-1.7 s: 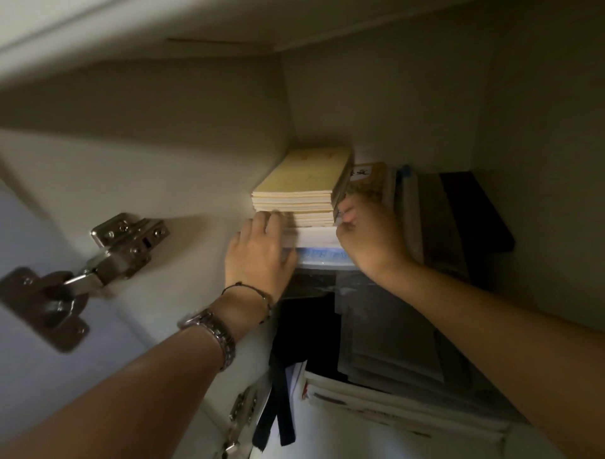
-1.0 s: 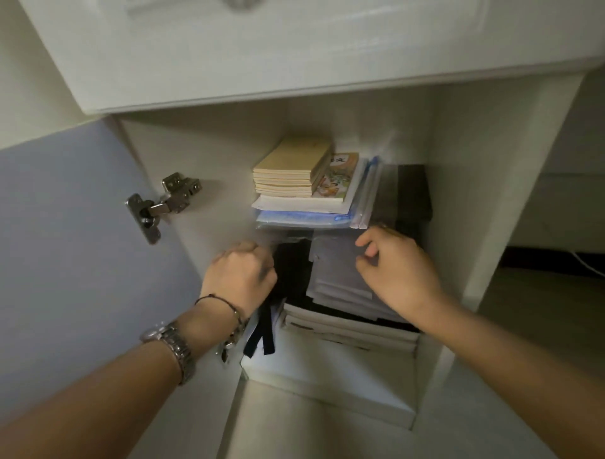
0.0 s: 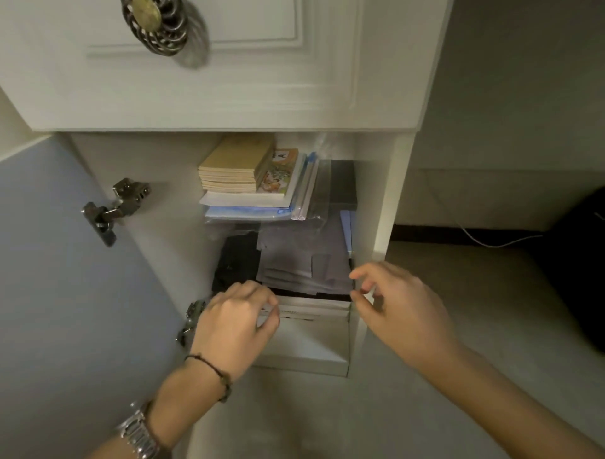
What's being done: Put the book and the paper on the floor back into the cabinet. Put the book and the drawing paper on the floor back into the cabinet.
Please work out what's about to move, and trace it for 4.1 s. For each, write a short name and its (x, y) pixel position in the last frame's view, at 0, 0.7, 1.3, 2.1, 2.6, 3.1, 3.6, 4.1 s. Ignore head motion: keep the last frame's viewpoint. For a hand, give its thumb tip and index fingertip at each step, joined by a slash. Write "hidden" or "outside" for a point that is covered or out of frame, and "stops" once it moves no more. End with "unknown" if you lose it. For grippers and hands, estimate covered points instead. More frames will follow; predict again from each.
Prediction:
folded grey drawing paper: (301, 254) (301, 254) (303, 259) (277, 310) (284, 350) (311, 404) outside outside
left hand: (275, 310)/(275, 312) (291, 264)/(263, 251) (283, 268)/(261, 254) (237, 360)/(224, 319) (226, 338)/(227, 316) (267, 376)/(234, 328) outside/(296, 438) outside
right hand: (351, 290)/(346, 274) (320, 316)/(315, 304) (319, 317)/(316, 304) (309, 312)/(323, 294) (323, 352)/(329, 314) (351, 397)/(354, 332) outside/(405, 405) outside/(508, 435)

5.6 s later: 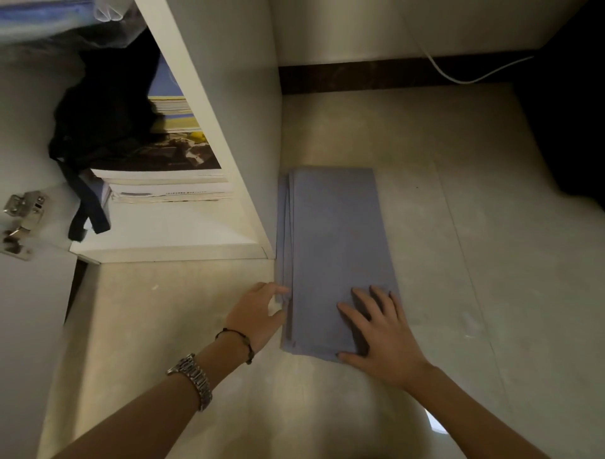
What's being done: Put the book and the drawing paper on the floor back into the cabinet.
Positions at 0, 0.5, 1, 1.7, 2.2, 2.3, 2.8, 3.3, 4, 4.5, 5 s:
folded grey drawing paper: (336, 257) (332, 203) (325, 194) (317, 208) stops
black fabric bag with straps: (106, 109) (106, 109) (106, 109) (106, 109) (114, 116) (120, 113) (116, 120) (104, 156) (154, 206) (154, 213) (158, 245)
left hand: (283, 306)/(288, 286) (265, 292)/(270, 274) (243, 282)/(249, 267) (107, 178)/(104, 162) (142, 150)/(106, 116) (143, 147)/(103, 113) (114, 138)/(94, 122) (105, 220)/(90, 210) (108, 213)/(91, 209) (108, 214)/(78, 214) (105, 236)/(64, 212)
right hand: (337, 357)/(341, 308) (327, 278)/(329, 238) (317, 265)/(318, 239) (134, 234)/(138, 211) (150, 206)/(152, 184) (154, 204)/(157, 184) (158, 200)/(160, 183) (98, 163)/(130, 136) (151, 230)/(162, 171) (130, 194)/(152, 139) (137, 227)/(124, 165)

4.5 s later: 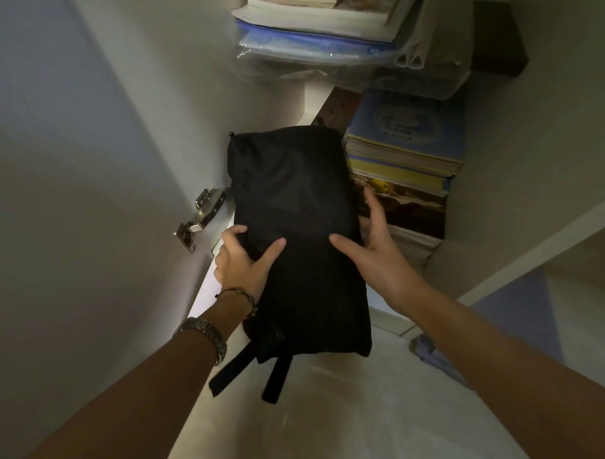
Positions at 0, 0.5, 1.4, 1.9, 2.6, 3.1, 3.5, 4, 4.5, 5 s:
black fabric bag with straps: (298, 241) (297, 282) outside outside (561, 334) (566, 341) (557, 323) (559, 304) (532, 325) (532, 325)
bundle of white paper strips: (205, 293) (205, 293) (205, 293) (205, 293) (205, 293) (205, 293) (205, 293) (205, 293) (205, 293) (225, 339)
left hand: (280, 236)/(247, 224) (275, 261)/(247, 222) outside/(402, 446) (532, 440)/(541, 394) (532, 288)/(521, 246) (511, 343)/(507, 311) (506, 347)/(504, 316) (482, 360)/(483, 332) (315, 360)/(319, 352) (226, 345)/(221, 321)
right hand: (330, 232)/(367, 181) (331, 272)/(344, 204) outside/(550, 457) outside (591, 314)/outside (554, 457)/(534, 366) (500, 387)/(506, 326) (491, 368)/(500, 309) (428, 378)/(417, 357) (339, 347)/(326, 332)

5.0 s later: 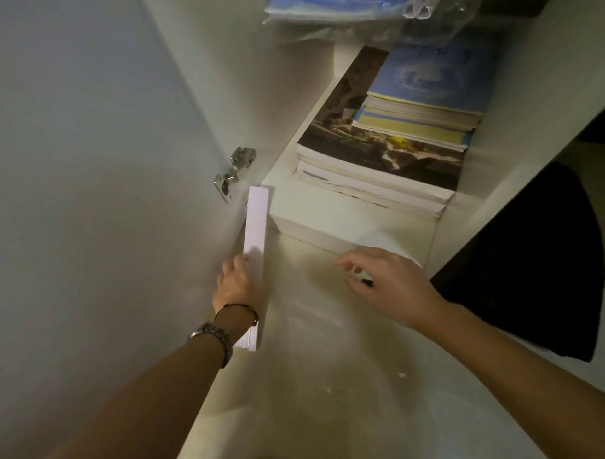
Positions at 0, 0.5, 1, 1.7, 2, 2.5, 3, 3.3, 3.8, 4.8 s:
bundle of white paper strips: (253, 265) (253, 272) (247, 317) (248, 308) (289, 209) stops
stack of blue exercise books: (433, 76) (433, 76) (433, 76) (433, 76) (433, 76) (433, 76) (433, 76) (427, 71) (428, 72) (413, 84)
left hand: (256, 277)/(253, 260) (255, 278)/(250, 249) (252, 323)/(248, 287) (258, 298)/(259, 279) (281, 260)/(281, 254) (326, 152)/(326, 152) (369, 121)/(363, 104) (384, 121)/(375, 92) (398, 106)/(378, 72) (373, 104)/(360, 84)
right hand: (345, 276)/(335, 264) (339, 286)/(328, 277) (350, 300)/(339, 289) (352, 306)/(346, 296) (361, 275)/(356, 270) (366, 197)/(366, 189) (389, 182)/(387, 171) (386, 179)/(387, 164) (386, 177)/(385, 161) (392, 184)/(390, 170)

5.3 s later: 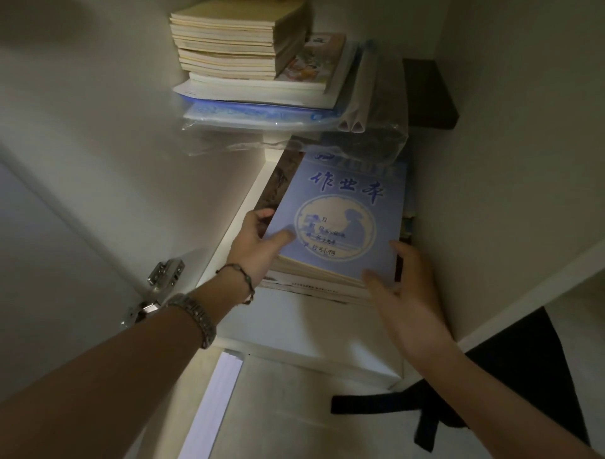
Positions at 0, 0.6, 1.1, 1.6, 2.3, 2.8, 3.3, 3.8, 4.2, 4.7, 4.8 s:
stack of blue exercise books: (340, 216) (322, 243) (323, 264) (312, 315) outside outside outside outside (299, 378) stops
left hand: (292, 231)/(276, 213) (280, 259)/(278, 218) (287, 259)/(277, 217) (266, 312)/(260, 259) outside outside/(228, 441) outside/(225, 421) outside/(232, 400) (253, 428)/(257, 395) (270, 299)/(282, 290) (277, 277)/(287, 269)
right hand: (363, 273)/(382, 241) (358, 273)/(377, 250) (364, 275)/(381, 247) (357, 319)/(376, 272) outside outside/(350, 454) outside/(343, 445) outside/(335, 432) (354, 453)/(347, 425) (349, 340)/(348, 312) (352, 325)/(350, 298)

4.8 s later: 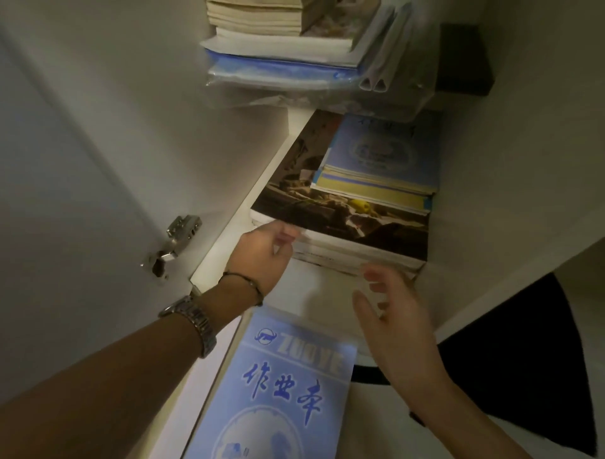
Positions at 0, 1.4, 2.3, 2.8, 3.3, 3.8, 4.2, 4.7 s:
stack of blue and yellow exercise books: (382, 155) (382, 155) (384, 152) (384, 154) (375, 165) (339, 205) (333, 214) (327, 235)
left hand: (287, 240)/(298, 233) (318, 191)/(320, 173) (350, 161)/(331, 156) (348, 157)/(331, 153) (333, 174)/(330, 165) (279, 233)/(273, 216) (278, 234)/(269, 218) (271, 253)/(270, 227)
right hand: (356, 290)/(357, 265) (358, 278)/(362, 248) (356, 276)/(358, 248) (359, 267)/(362, 240) (366, 264)/(369, 236) (370, 267)/(386, 237) (371, 255)/(396, 235) (372, 270)/(388, 242)

